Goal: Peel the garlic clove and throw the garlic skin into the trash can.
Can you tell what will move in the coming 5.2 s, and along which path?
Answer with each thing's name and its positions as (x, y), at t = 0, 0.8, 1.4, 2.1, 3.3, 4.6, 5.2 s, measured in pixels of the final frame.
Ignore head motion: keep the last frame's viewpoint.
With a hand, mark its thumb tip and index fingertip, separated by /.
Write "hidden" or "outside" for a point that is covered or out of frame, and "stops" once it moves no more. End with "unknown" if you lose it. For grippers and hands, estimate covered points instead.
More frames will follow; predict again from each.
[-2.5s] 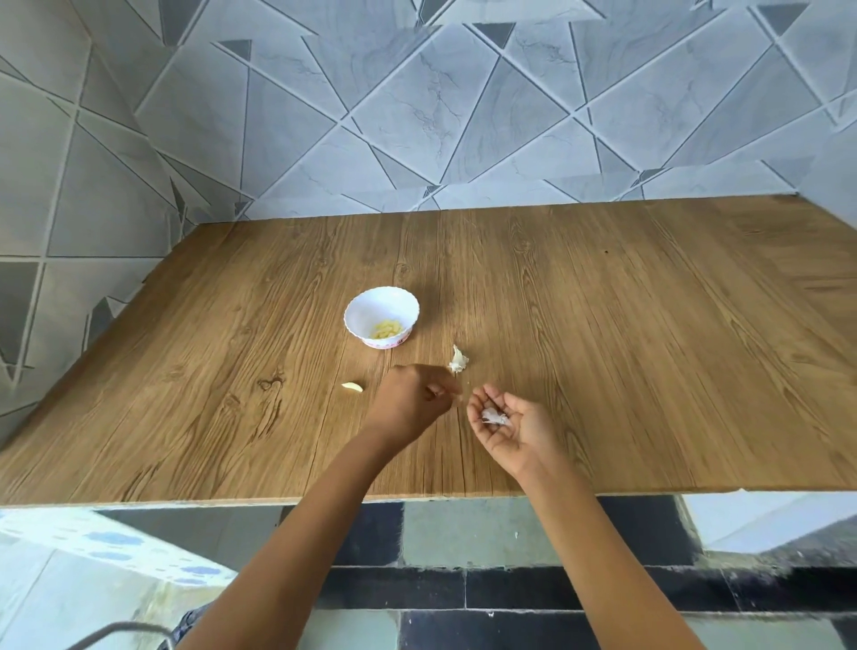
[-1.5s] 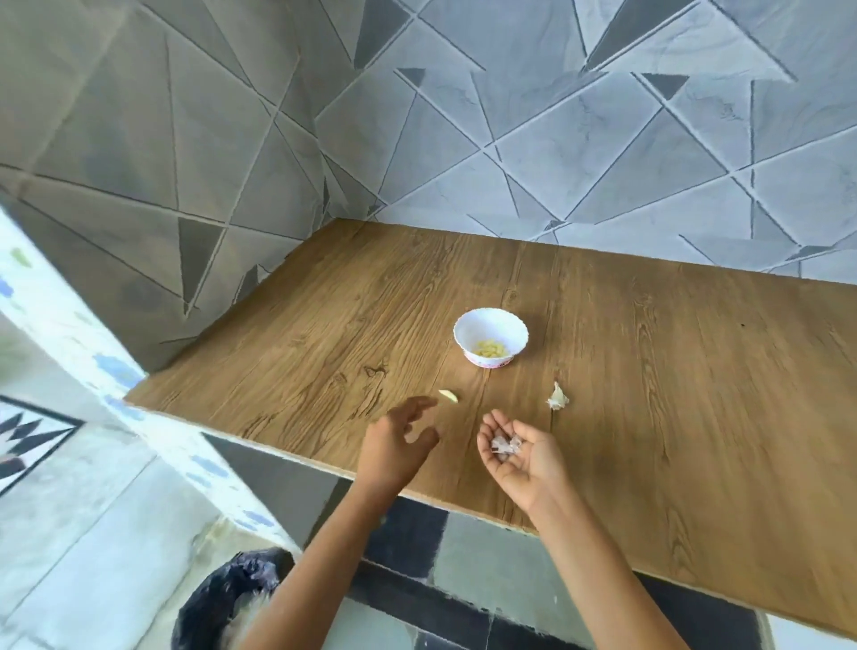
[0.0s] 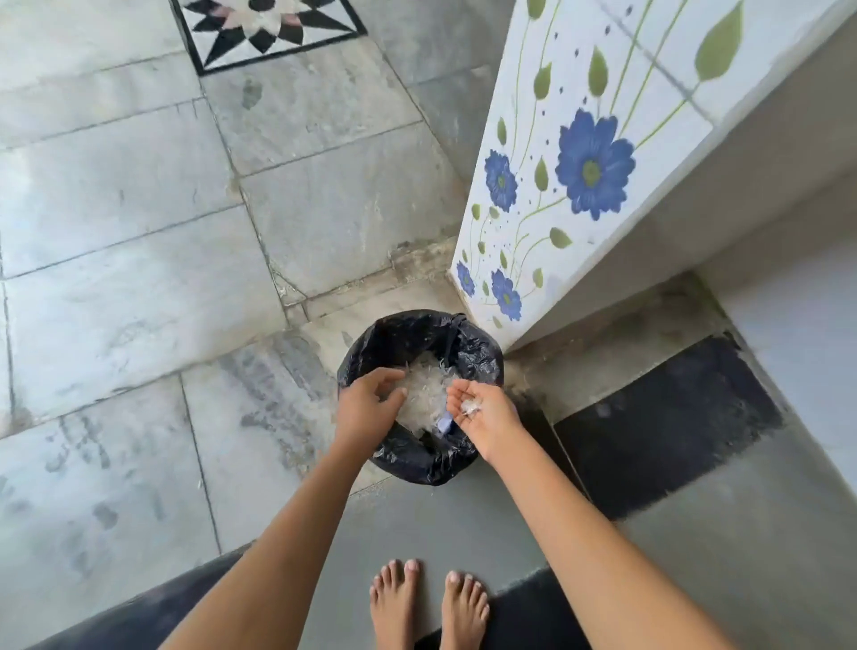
left hand: (401, 389)/(404, 375) (432, 365)/(431, 356) (430, 354)/(404, 306) unknown
right hand: (463, 392)/(453, 389) (461, 367)/(434, 375) (473, 345)/(509, 294) unknown

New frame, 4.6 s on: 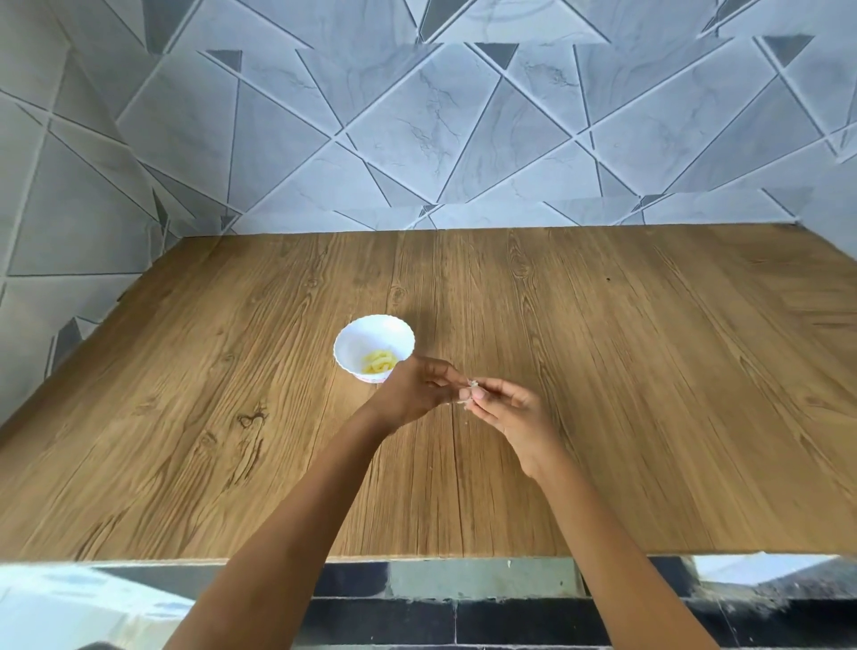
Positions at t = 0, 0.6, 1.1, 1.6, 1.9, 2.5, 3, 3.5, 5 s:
white garlic bulb remnant: (470, 391) (455, 390) (472, 398) (493, 398) stops
small garlic clove: hidden hidden (438, 381) hidden hidden hidden (423, 448) (420, 440) (420, 430)
left hand: (469, 393)/(469, 390) (451, 382)/(455, 385) (427, 380)/(431, 381) (410, 440)/(413, 440) (409, 467)/(413, 471) (410, 456)/(407, 453) (415, 448)/(418, 444) (416, 436)/(416, 443) (405, 429)/(410, 445)
right hand: (471, 394)/(470, 380) (460, 389)/(454, 382) (477, 384)/(466, 380) (484, 430)/(477, 406) (455, 468)/(460, 443) (454, 465)/(459, 445) (430, 438)/(424, 437) (425, 434)/(429, 454) (427, 431)/(416, 441)

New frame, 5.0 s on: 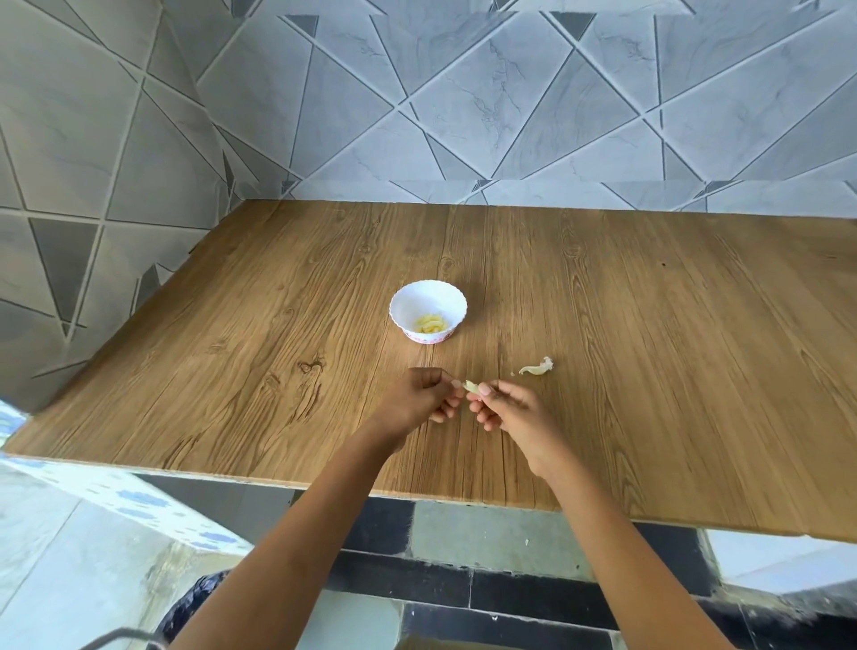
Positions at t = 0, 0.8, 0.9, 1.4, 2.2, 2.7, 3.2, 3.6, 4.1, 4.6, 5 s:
small garlic clove: (470, 387) (467, 410) (467, 410) (473, 398) (475, 391) (460, 391) (466, 394) (460, 393) (450, 388) (392, 363) (395, 365)
bunch of papery garlic skins: hidden hidden hidden hidden hidden hidden hidden (481, 389) (467, 434) stops
left hand: (456, 385)/(459, 401) (441, 396)/(452, 396) (442, 395)/(458, 398) (470, 397)/(467, 399) (468, 383)/(471, 386) (457, 382)/(459, 385) (455, 389)/(458, 390) (456, 401)/(457, 389) (440, 388)/(441, 384) (390, 367)/(388, 367) (428, 403)/(457, 387)
right hand: (477, 389)/(466, 397) (485, 396)/(488, 401) (499, 398)/(488, 396) (494, 404)/(482, 391) (485, 382)/(483, 390) (483, 395)/(484, 399) (469, 397)/(464, 392) (476, 394)/(474, 397) (472, 409)/(477, 406) (515, 425)/(529, 407) (514, 425)/(527, 408)

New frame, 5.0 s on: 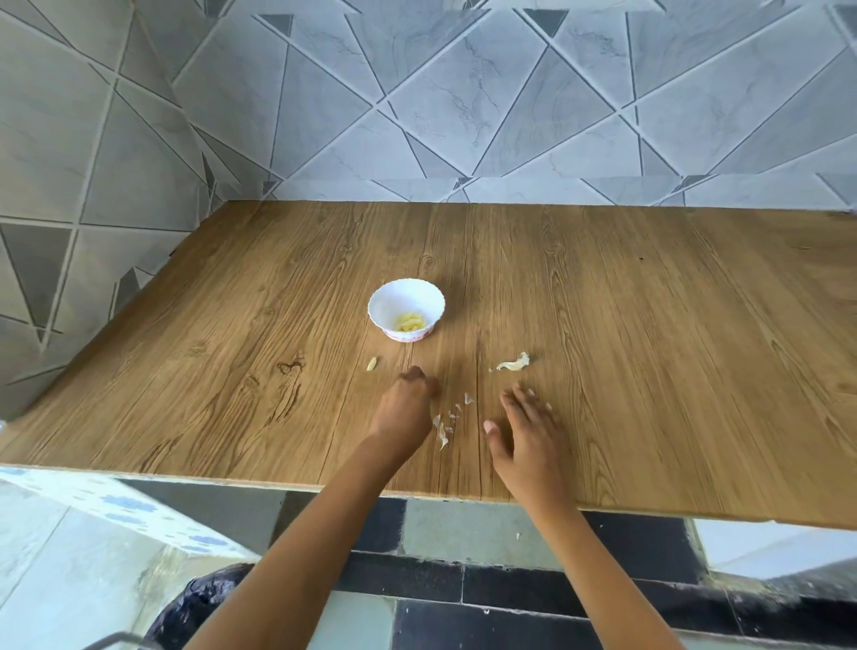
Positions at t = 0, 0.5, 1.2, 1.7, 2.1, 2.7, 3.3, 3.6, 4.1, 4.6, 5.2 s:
bunch of papery garlic skins: (443, 429) (443, 429) (477, 424) (503, 421) (506, 415) (512, 421) (511, 421) (503, 416) (539, 419) (544, 416) (526, 408)
left hand: (407, 401)/(436, 385) (435, 397)/(472, 396) (438, 412)/(449, 416) (494, 405)/(514, 404) (500, 398)/(508, 398) (437, 416)/(448, 410) (450, 387)/(452, 396) (488, 400)/(508, 399) (476, 361)/(487, 357) (475, 357)/(477, 361) (513, 382)/(523, 379)
right hand: (491, 420)/(505, 404) (501, 420)/(505, 406) (509, 388)/(492, 376) (500, 395)/(496, 389) (506, 392)/(492, 384) (512, 393)/(490, 385) (510, 393)/(488, 385) (503, 389)/(487, 382) (540, 391)/(519, 381) (544, 388)/(522, 379) (530, 383)/(509, 374)

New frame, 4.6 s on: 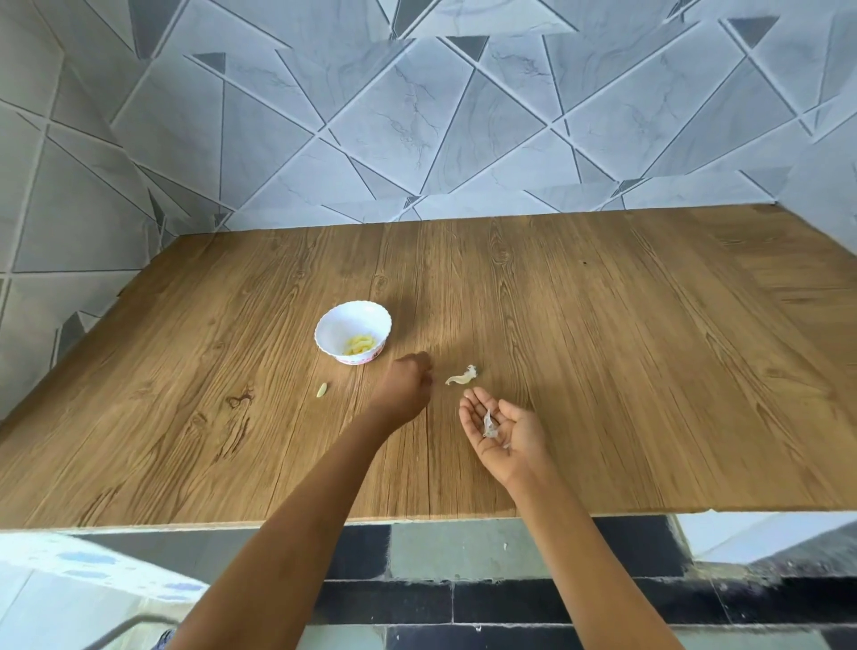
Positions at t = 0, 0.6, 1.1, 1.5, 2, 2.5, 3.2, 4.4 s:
bunch of papery garlic skins: (490, 428) (473, 420) (443, 426) (331, 471) (147, 644) outside hidden hidden
left hand: (423, 374)/(426, 378) (456, 397)/(466, 393) (383, 408)/(391, 396) (239, 504)/(235, 485) outside outside outside outside
right hand: (489, 400)/(466, 392) (475, 396)/(452, 389) (441, 400)/(419, 395) (322, 444)/(292, 452) (132, 622)/(89, 645) outside (191, 639)/outside outside

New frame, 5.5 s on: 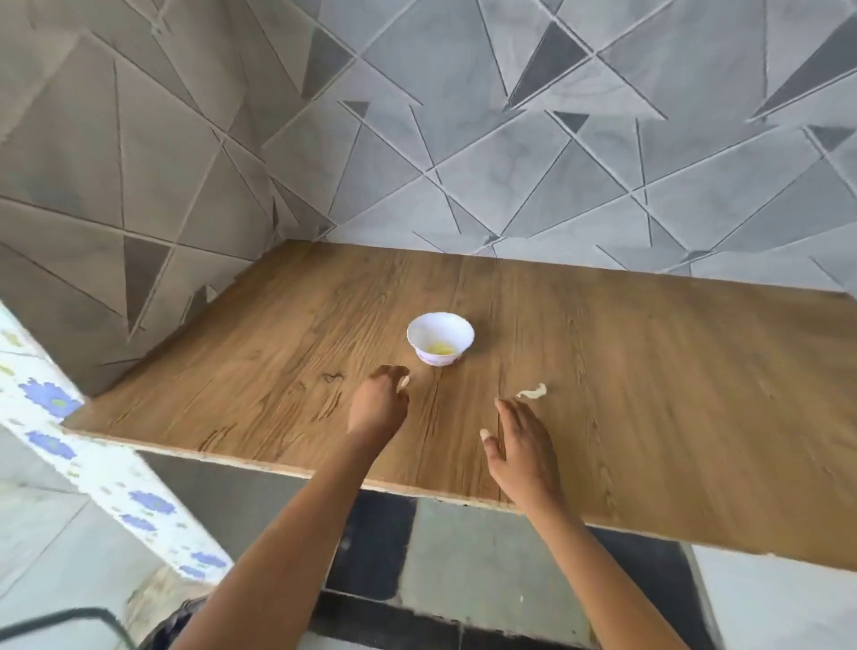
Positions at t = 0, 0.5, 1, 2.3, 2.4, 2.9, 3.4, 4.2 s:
white garlic bulb remnant: (534, 393) (534, 393) (534, 393) (518, 389) (515, 390) (515, 387) (517, 391) (524, 387)
small garlic clove: (403, 382) (414, 342) hidden hidden hidden hidden hidden hidden
small unpeeled garlic clove: hidden hidden hidden hidden hidden hidden (498, 382) (455, 428)
left hand: (400, 390)/(406, 368) (404, 349)/(412, 341) (441, 328)/(455, 329) (517, 388)/(518, 387) (516, 388)/(515, 388) (516, 381)/(521, 386) (501, 384)/(499, 380) (448, 428)/(449, 428)
right hand: (484, 438)/(497, 418) (483, 422)/(490, 395) (509, 422)/(519, 405) (527, 385)/(523, 378) (522, 385)/(519, 379) (527, 382)/(518, 376) (522, 380)/(520, 380) (485, 434)/(484, 420)

